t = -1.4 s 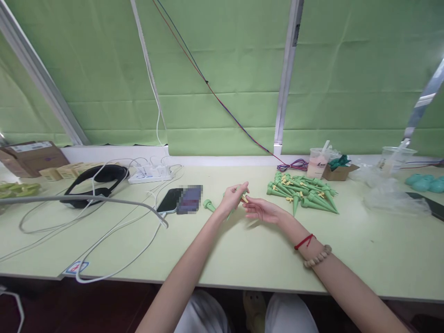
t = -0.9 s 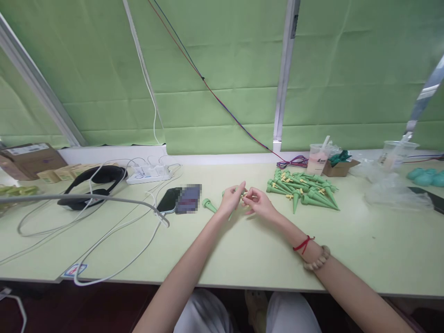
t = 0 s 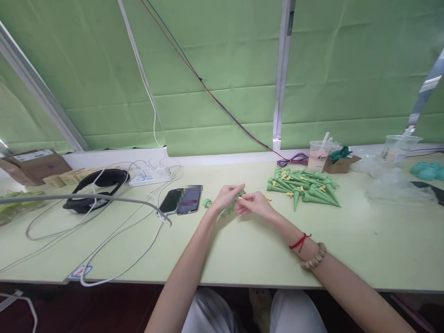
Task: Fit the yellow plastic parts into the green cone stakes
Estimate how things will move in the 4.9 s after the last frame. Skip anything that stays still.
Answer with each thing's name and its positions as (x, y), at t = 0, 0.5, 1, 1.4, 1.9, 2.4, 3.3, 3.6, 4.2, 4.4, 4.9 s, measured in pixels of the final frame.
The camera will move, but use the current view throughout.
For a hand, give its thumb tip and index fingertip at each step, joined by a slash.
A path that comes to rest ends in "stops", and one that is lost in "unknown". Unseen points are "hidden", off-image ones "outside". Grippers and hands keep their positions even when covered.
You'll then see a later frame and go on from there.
green cone stake: (234, 201) (236, 198) (238, 197) (238, 196) (235, 201) (232, 194) (235, 191) hidden hidden hidden hidden
green cone stake: hidden hidden hidden hidden hidden hidden (274, 189) (268, 179) (251, 193) (256, 185) (256, 185)
small yellow plastic valve: (239, 197) (241, 197) (242, 200) (244, 198) (242, 196) (254, 197) hidden hidden hidden hidden hidden
left hand: (247, 184)/(244, 197) (245, 181)/(247, 192) (243, 185)/(243, 197) (243, 183)/(244, 194) (243, 183)/(238, 199) (234, 183)/(229, 191) (238, 189)/(238, 188) (251, 189)/(246, 183) (239, 183)/(243, 188) (232, 185)/(236, 186) (238, 187)/(243, 188)
right hand: (237, 201)/(236, 206) (240, 197)/(237, 204) (238, 204)/(243, 210) (238, 200)/(240, 199) (241, 199)/(243, 203) (257, 197)/(252, 194) (277, 191)/(273, 188) (268, 182)/(266, 178) (259, 190)/(257, 191) (265, 186)/(265, 189) (261, 193)/(264, 200)

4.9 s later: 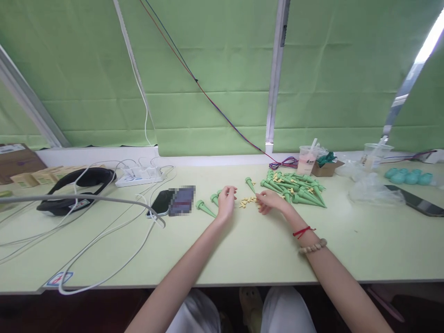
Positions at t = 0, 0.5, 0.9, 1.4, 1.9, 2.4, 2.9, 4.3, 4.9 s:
green cone stake: (251, 186) (247, 185) (215, 189) (234, 195) (239, 206) (240, 199) (238, 201) (239, 202) (241, 191)
small yellow plastic valve: hidden hidden (226, 186) (240, 192) hidden hidden hidden hidden (245, 188)
left hand: (233, 189)/(237, 190) (232, 188)/(236, 190) (220, 180)/(222, 183) (240, 183)/(241, 192) (243, 185)/(245, 194) (240, 182)/(244, 191) (247, 191)/(247, 194) (245, 184)/(239, 182) (244, 183)/(240, 181)
right hand: (254, 195)/(256, 202) (250, 191)/(251, 188) (227, 202)/(228, 202) (241, 187)/(246, 201) (243, 193)/(241, 208) (241, 193)/(240, 211) (246, 193)/(251, 208) (248, 190)/(248, 206) (248, 184)/(250, 193)

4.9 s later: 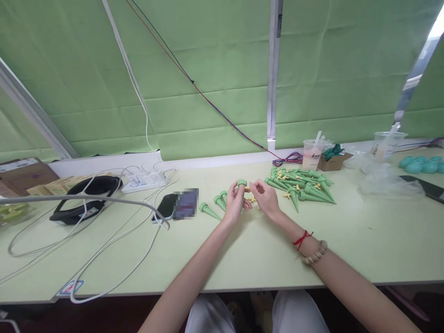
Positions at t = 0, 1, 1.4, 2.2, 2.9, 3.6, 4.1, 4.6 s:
left hand: (246, 184)/(242, 181) (245, 187)/(241, 180) (254, 186)/(245, 185) (255, 188)/(246, 186) (246, 182)/(237, 182) (244, 185)/(238, 183) stops

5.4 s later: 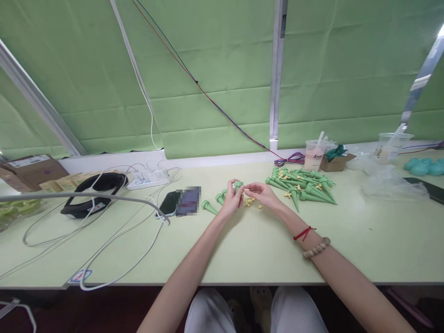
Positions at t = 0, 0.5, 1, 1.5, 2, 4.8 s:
small yellow plastic valve: (244, 189) (244, 190) (244, 190) (244, 190) hidden (238, 202)
left hand: (245, 185)/(240, 184) (245, 186)/(240, 184) (244, 187)/(240, 185) (244, 186)/(240, 185) (243, 184)/(240, 186) (242, 188)/(249, 193)
right hand: (244, 192)/(244, 189) (244, 192)/(243, 192) (245, 192)/(244, 189) (245, 191)/(244, 190) (247, 188)/(248, 190) (232, 204)/(228, 205)

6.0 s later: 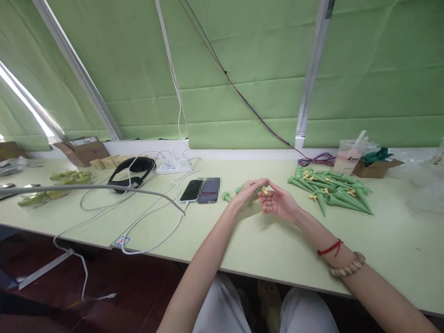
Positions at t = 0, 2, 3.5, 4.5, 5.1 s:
green cone stake: (254, 197) (259, 191) (256, 196) (260, 190) (259, 192)
right hand: (266, 183)/(258, 196) (265, 182)/(257, 195) (259, 195)/(259, 198) (261, 186)/(258, 190) (259, 189)/(259, 195)

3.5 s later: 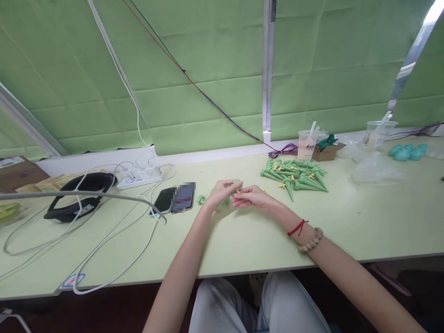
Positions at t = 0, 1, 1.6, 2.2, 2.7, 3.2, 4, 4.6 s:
green cone stake: (228, 198) (230, 191) (230, 193) (229, 195) (228, 195) (226, 197) (206, 202) hidden
small yellow plastic valve: (232, 196) (233, 190) (231, 192) (234, 191) (235, 189) (237, 191) (257, 209) (257, 209)
left hand: (242, 183)/(242, 187) (237, 175)/(242, 183) (238, 178)/(239, 185) (239, 179)/(239, 185) (240, 177)/(243, 181) (239, 179)/(238, 188) (210, 185)/(203, 187) (217, 182)/(208, 178)
right hand: (232, 196)/(232, 199) (232, 187)/(229, 192) (231, 190)/(231, 196) (233, 189)/(233, 198) (233, 189)/(227, 191) (236, 194)/(236, 203) (249, 189)/(248, 183) (283, 181)/(280, 177)

